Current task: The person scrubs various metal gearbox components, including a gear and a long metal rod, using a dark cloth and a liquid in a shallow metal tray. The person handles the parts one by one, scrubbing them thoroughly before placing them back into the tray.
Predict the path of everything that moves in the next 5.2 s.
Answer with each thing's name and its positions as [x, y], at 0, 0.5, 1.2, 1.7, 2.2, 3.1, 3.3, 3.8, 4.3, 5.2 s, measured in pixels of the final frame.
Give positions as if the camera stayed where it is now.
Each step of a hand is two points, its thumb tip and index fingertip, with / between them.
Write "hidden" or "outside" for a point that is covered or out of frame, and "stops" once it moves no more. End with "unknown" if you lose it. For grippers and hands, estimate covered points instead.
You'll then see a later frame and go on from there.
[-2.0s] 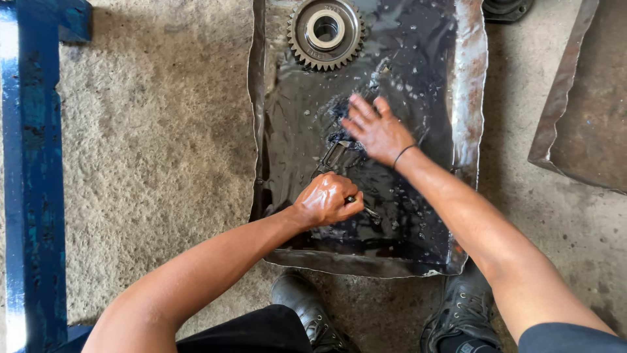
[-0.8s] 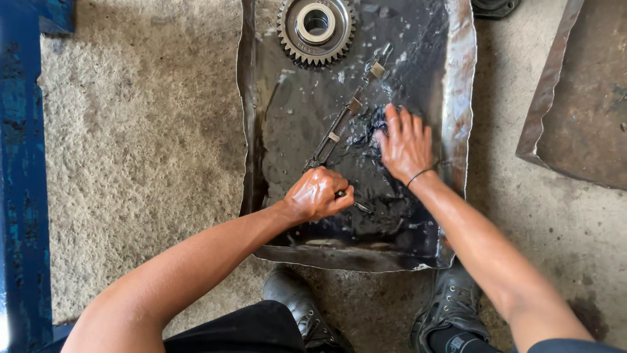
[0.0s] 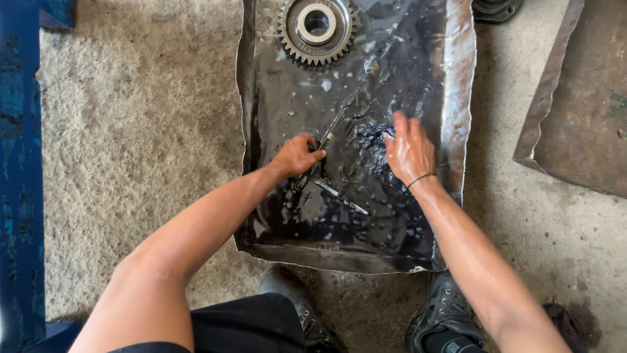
long metal shift rod with fork: [333, 126] [330, 113] [357, 110] [351, 113] [343, 131] [340, 130] [340, 129] [350, 108] [342, 129] [350, 108]
dark blue wet cloth: [376, 139] [379, 134] [394, 130] [331, 149] [337, 102] [332, 114] [340, 99] [320, 141] [336, 113] [326, 142]
left hand: [323, 154]/[310, 145] [320, 140]/[306, 128] [344, 135]/[336, 114] [338, 182]/[325, 167] [343, 175]/[323, 167] [342, 171]/[322, 164] [343, 171]/[325, 164] [343, 171]/[327, 161] [346, 170]/[329, 163] [348, 169]/[332, 159]
right hand: [385, 143]/[392, 119] [385, 154]/[390, 121] [396, 150]/[389, 125] [325, 152]/[329, 139] [341, 99]/[344, 95] [335, 102]/[338, 100] [342, 89]/[346, 86] [326, 132]/[328, 130] [340, 105]/[342, 100] [334, 133]/[333, 130]

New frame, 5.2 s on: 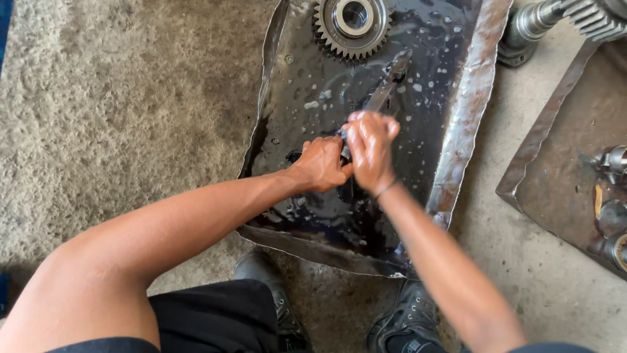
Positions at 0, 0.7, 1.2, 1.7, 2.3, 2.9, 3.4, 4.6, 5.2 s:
long metal shift rod with fork: [370, 108] [369, 104] [361, 119] [366, 110] [367, 109] [365, 118] [375, 106] [373, 114] [371, 119]
dark blue wet cloth: [343, 134] [331, 130] [344, 135] [352, 130] [384, 137] [381, 151] [325, 134] [324, 156] [336, 159]
left hand: [355, 166]/[338, 153] [350, 162]/[333, 151] [353, 162]/[337, 150] [355, 161]/[336, 148] [354, 161]/[338, 148] [359, 173]/[340, 150] [346, 187]/[326, 163] [322, 167]/[336, 141] [316, 162]/[318, 151]
right hand: [354, 128]/[351, 125] [346, 126]/[344, 126] [343, 127]/[342, 129] [374, 147]/[367, 140] [387, 153]/[384, 133] [384, 137]/[382, 135] [323, 129]/[329, 130] [343, 172]/[326, 163] [334, 160]/[338, 157]

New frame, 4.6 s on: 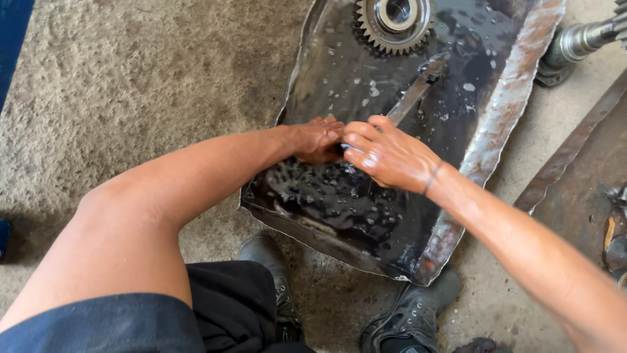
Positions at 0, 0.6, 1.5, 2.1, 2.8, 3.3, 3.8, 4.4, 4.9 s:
long metal shift rod with fork: [396, 116] [393, 120] [386, 119] [391, 115] [381, 121] [384, 117] [377, 116] [370, 121] [370, 124]
dark blue wet cloth: [347, 148] [357, 153] [354, 150] [343, 159] [359, 184] [394, 161] [378, 160] [361, 185] [354, 190]
left hand: [337, 161]/[354, 138] [331, 156]/[334, 145] [331, 159]/[336, 148] [332, 158]/[338, 149] [333, 160]/[327, 147] [334, 160]/[332, 145] [332, 159]/[335, 133] [334, 160]/[334, 129] [334, 159]/[334, 137]
right hand: [364, 166]/[348, 155] [355, 154]/[361, 150] [340, 147]/[354, 152] [338, 156]/[347, 152] [357, 195]/[361, 185] [393, 170]/[402, 153] [381, 161]/[384, 148] [365, 188]/[370, 168] [353, 193]/[365, 172]

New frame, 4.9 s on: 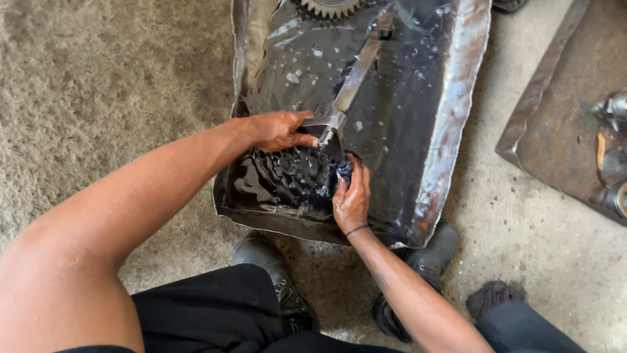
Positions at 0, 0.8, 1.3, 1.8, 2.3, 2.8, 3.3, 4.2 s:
long metal shift rod with fork: [347, 94] [347, 92] [350, 81] [342, 97] [350, 81] [347, 93] [350, 105] [371, 100]
dark blue wet cloth: [344, 172] [357, 156] [375, 119] [332, 73] [394, 89] [369, 116] [360, 60] [400, 23]
left hand: [316, 143]/[313, 117] [307, 150]/[313, 121] [347, 133]/[326, 110] [344, 133]/[326, 114] [342, 131]/[327, 108] [340, 133]/[324, 110] [342, 146]/[330, 132] [363, 141]/[351, 130]
right hand: [344, 175]/[351, 150] [364, 159]/[368, 132] [371, 114]/[371, 105] [343, 69]/[341, 67] [391, 102]/[390, 76] [379, 113]/[373, 97] [361, 61]/[362, 47] [394, 29]/[395, 17]

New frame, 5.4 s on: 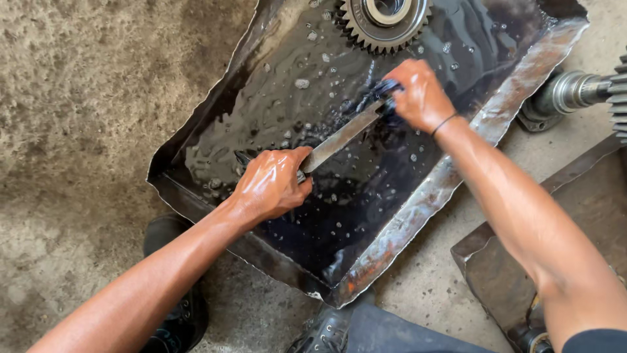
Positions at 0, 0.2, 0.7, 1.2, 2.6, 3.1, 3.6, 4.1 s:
dark blue wet cloth: [388, 93] [411, 90] [414, 90] [400, 94] [413, 98] [401, 125] [371, 117] [387, 106]
right hand: [401, 96]/[393, 84] [417, 89]/[411, 79] [411, 84]/[409, 78] [406, 92]/[402, 85] [422, 96]/[416, 86] [410, 123]/[412, 107] [388, 129]/[382, 109] [394, 119]/[394, 105]

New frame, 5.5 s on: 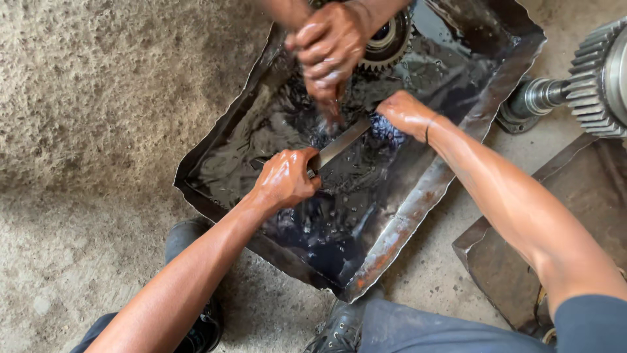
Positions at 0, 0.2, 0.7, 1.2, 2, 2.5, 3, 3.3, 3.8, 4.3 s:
dark blue wet cloth: [388, 128] [385, 138] [391, 133] [401, 126] [385, 129] [381, 145] [391, 128] [385, 124] [390, 122] [392, 126]
right hand: [380, 110]/[384, 117] [384, 121]/[381, 117] [382, 113]/[379, 115] [409, 122]/[399, 112] [393, 142]/[390, 135] [386, 164]/[380, 150] [402, 115]/[403, 108] [396, 116]/[400, 111] [400, 110]/[403, 106] [404, 113]/[408, 107]

